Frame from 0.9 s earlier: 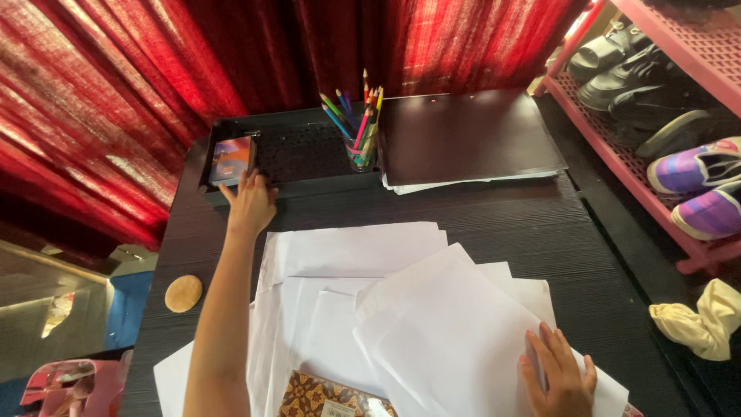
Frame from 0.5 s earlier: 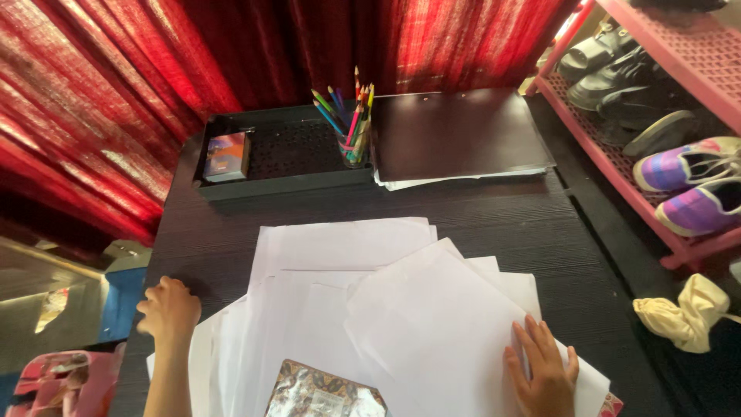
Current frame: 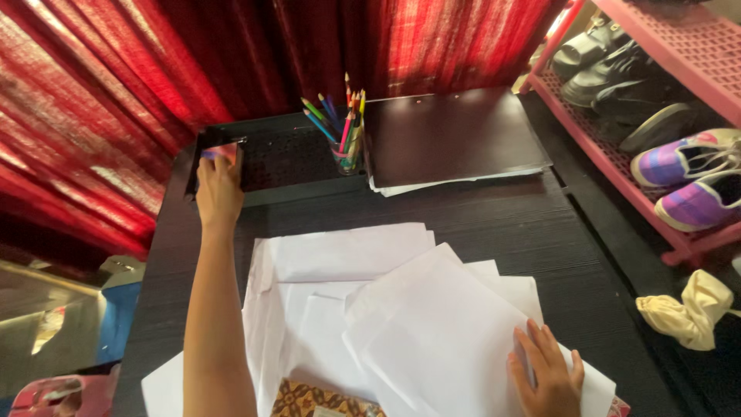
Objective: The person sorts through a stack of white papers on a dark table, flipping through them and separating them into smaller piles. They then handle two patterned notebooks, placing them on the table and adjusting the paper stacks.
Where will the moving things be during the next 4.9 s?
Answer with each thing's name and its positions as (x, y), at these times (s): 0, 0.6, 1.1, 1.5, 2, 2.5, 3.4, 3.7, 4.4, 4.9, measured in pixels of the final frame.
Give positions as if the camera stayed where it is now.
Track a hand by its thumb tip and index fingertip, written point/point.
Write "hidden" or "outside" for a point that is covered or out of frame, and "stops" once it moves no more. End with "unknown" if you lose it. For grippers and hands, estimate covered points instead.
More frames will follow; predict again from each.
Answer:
clear cup of colored pencils: (346, 156) (346, 156) (348, 141) (342, 117) (353, 137) stops
brown batik notebook: (324, 405) (324, 405) (324, 405) (324, 405) (324, 405) (324, 405) outside outside (458, 366) (555, 372)
left hand: (234, 174)/(234, 154) (229, 186)/(206, 162) (363, 145)/(331, 132) (352, 125)/(326, 109) (355, 207)/(342, 179) outside outside outside outside outside
right hand: (514, 359)/(520, 332) (515, 359)/(521, 333) (515, 366)/(519, 339) (512, 372)/(519, 349) (513, 374)/(519, 345) (522, 360)/(530, 336) outside/(521, 385) outside outside outside

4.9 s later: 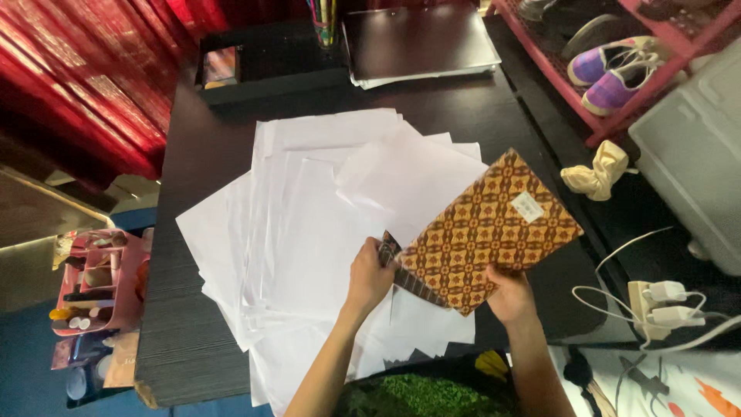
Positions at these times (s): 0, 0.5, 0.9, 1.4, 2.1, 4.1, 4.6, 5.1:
brown batik notebook: (489, 234) (451, 257) (424, 255) (410, 278) (400, 280) (275, 69) (273, 65) (268, 42)
dark floral notebook: (411, 273) (240, 249) (363, 276) (404, 266) (395, 272) hidden hidden hidden
white paper sheets: (415, 185) (405, 203) (411, 208) stops
left hand: (398, 257)/(382, 245) (207, 329)/(185, 332) (347, 333)/(335, 313) (368, 300)/(364, 289) (369, 301)/(358, 279) (282, 84)/(277, 94) (273, 68)/(267, 78) (363, 156)/(354, 130)
right hand: (491, 267)/(496, 247) (467, 264)/(466, 244) (444, 259)/(431, 229) (421, 285)/(429, 263) (415, 281)/(418, 272) unknown

